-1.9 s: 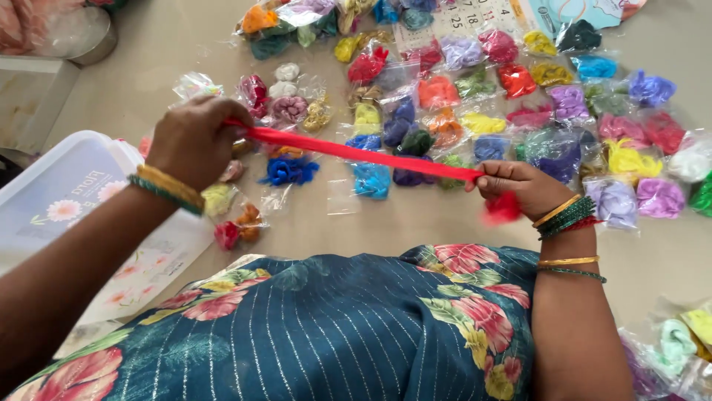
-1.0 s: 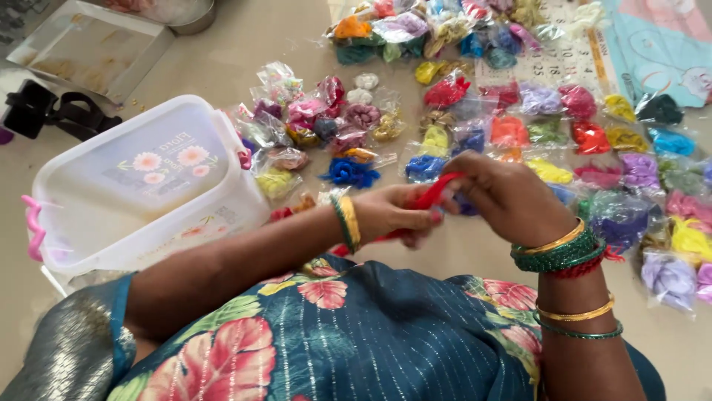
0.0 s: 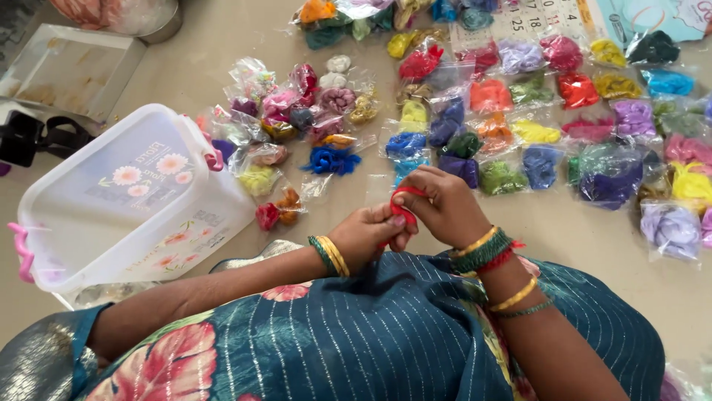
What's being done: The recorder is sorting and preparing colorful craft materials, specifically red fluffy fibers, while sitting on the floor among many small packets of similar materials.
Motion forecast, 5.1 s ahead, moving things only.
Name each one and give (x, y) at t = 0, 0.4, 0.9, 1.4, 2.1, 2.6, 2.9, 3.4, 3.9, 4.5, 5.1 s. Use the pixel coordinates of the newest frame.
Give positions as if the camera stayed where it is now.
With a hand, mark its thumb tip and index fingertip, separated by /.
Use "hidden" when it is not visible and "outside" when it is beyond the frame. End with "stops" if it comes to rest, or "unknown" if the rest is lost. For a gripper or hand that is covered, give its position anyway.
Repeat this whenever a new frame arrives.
red fiber strand: (400, 208) (372, 204) (381, 200) (382, 188) (380, 208) (397, 222) (393, 210) (382, 211) (434, 189) (413, 249) (393, 245)
left hand: (402, 220)/(410, 229) (379, 200)/(387, 206) (388, 205)/(396, 208) (386, 199)/(379, 172) (394, 210)/(385, 193) (388, 211)/(391, 226) (381, 198)/(394, 205) (377, 195)/(388, 204) (391, 234)/(388, 225) (417, 266)/(399, 254) (362, 279)/(377, 229)
right hand: (401, 199)/(404, 191) (408, 203)/(398, 192) (399, 211)/(395, 212) (404, 207)/(409, 204) (395, 213)/(392, 200) (401, 220)/(403, 216) (407, 207)/(409, 184) (395, 210)/(391, 196) (492, 162)/(493, 156) (446, 263)/(431, 189) (448, 254)/(439, 241)

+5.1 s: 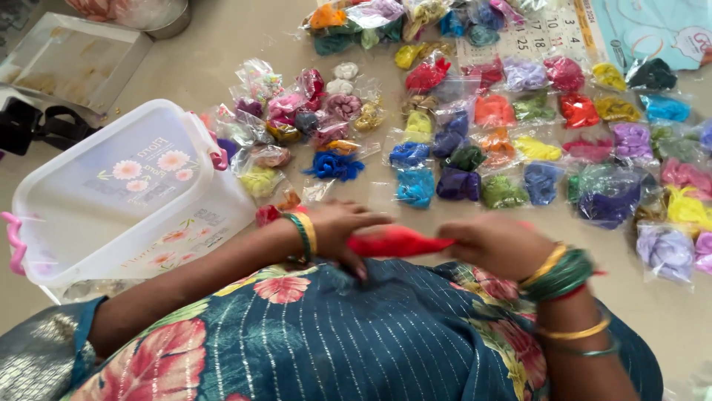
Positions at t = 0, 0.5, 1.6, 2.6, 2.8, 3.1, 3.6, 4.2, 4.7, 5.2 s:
red fiber strand: (395, 242) (433, 207) (405, 221) (389, 220) (391, 225) (389, 229) (380, 218) (434, 191) (445, 182) (465, 183)
left hand: (363, 274)/(379, 225) (385, 231)/(383, 236) (409, 256)/(417, 250) (395, 216)/(398, 211) (393, 214)/(391, 217) (390, 207)/(394, 211) (384, 200)/(379, 185) (390, 216)/(383, 210) (381, 214)/(381, 227) (376, 203)/(381, 210)
right hand: (449, 253)/(440, 240) (482, 214)/(484, 195) (417, 208)/(396, 192) (404, 225)/(396, 226) (411, 217)/(411, 207) (415, 215)/(416, 204) (401, 217)/(403, 200) (497, 174)/(491, 164) (510, 173)/(515, 169) (499, 186)/(498, 178)

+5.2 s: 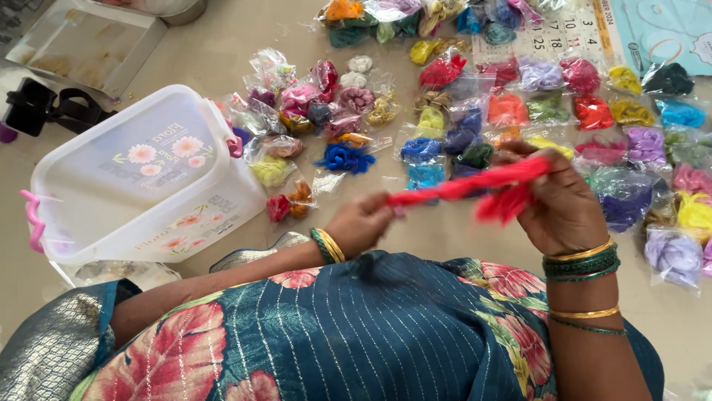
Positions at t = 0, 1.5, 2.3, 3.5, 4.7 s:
red fiber strand: (481, 183) (443, 203) (597, 206) (420, 229) (427, 219)
small clear plastic bag: (328, 184) (328, 184) (334, 185) (405, 228) (412, 218)
left hand: (389, 200)/(394, 207) (437, 245)/(447, 236) (328, 190)/(331, 175) (414, 224)/(406, 219) (407, 207)/(411, 203)
right hand: (517, 187)/(516, 179) (457, 196)/(437, 194) (596, 195)/(616, 193) (421, 234)/(415, 225) (422, 216)/(420, 208)

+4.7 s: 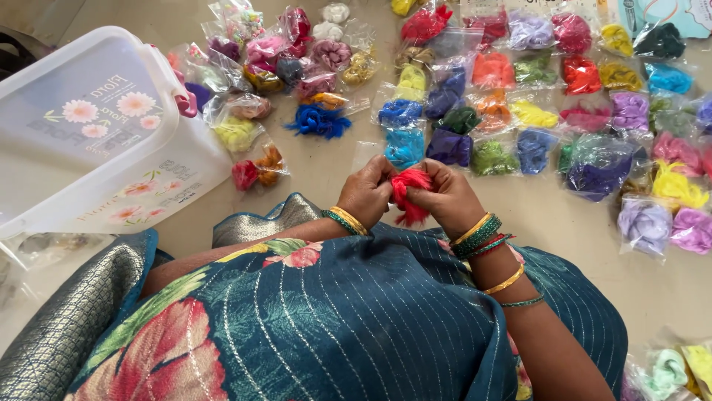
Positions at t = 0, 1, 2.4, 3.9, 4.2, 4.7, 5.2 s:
red fiber strand: (411, 192) (412, 193) (391, 190) (382, 197) (388, 205) (401, 220) (597, 206)
small clear plastic bag: (398, 190) (410, 196) (390, 188) (384, 197) (389, 202) (402, 220) (598, 206)
left hand: (390, 179)/(394, 175) (406, 200)/(407, 172) (394, 182)/(410, 175) (397, 214)/(400, 201) (404, 222)/(403, 208) (399, 229)/(393, 233) (396, 223)/(399, 225)
right hand: (406, 189)/(404, 180) (409, 198)/(406, 171) (411, 209)/(397, 188) (404, 196)/(405, 179) (406, 204)/(404, 196) (407, 224)/(388, 209) (591, 209)/(602, 203)

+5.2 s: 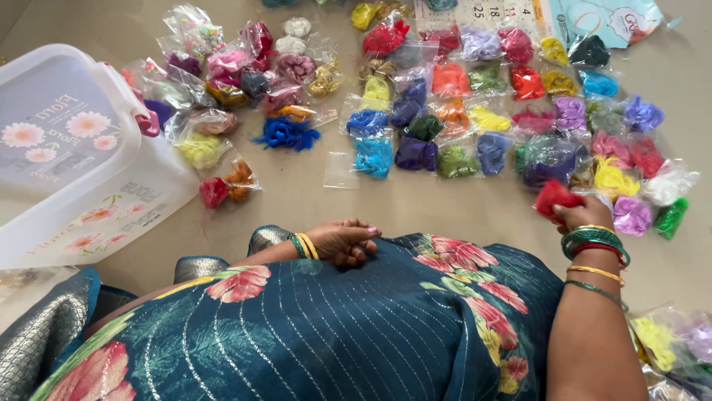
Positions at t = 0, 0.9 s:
right hand: (550, 204)/(559, 197) (582, 196)/(581, 183)

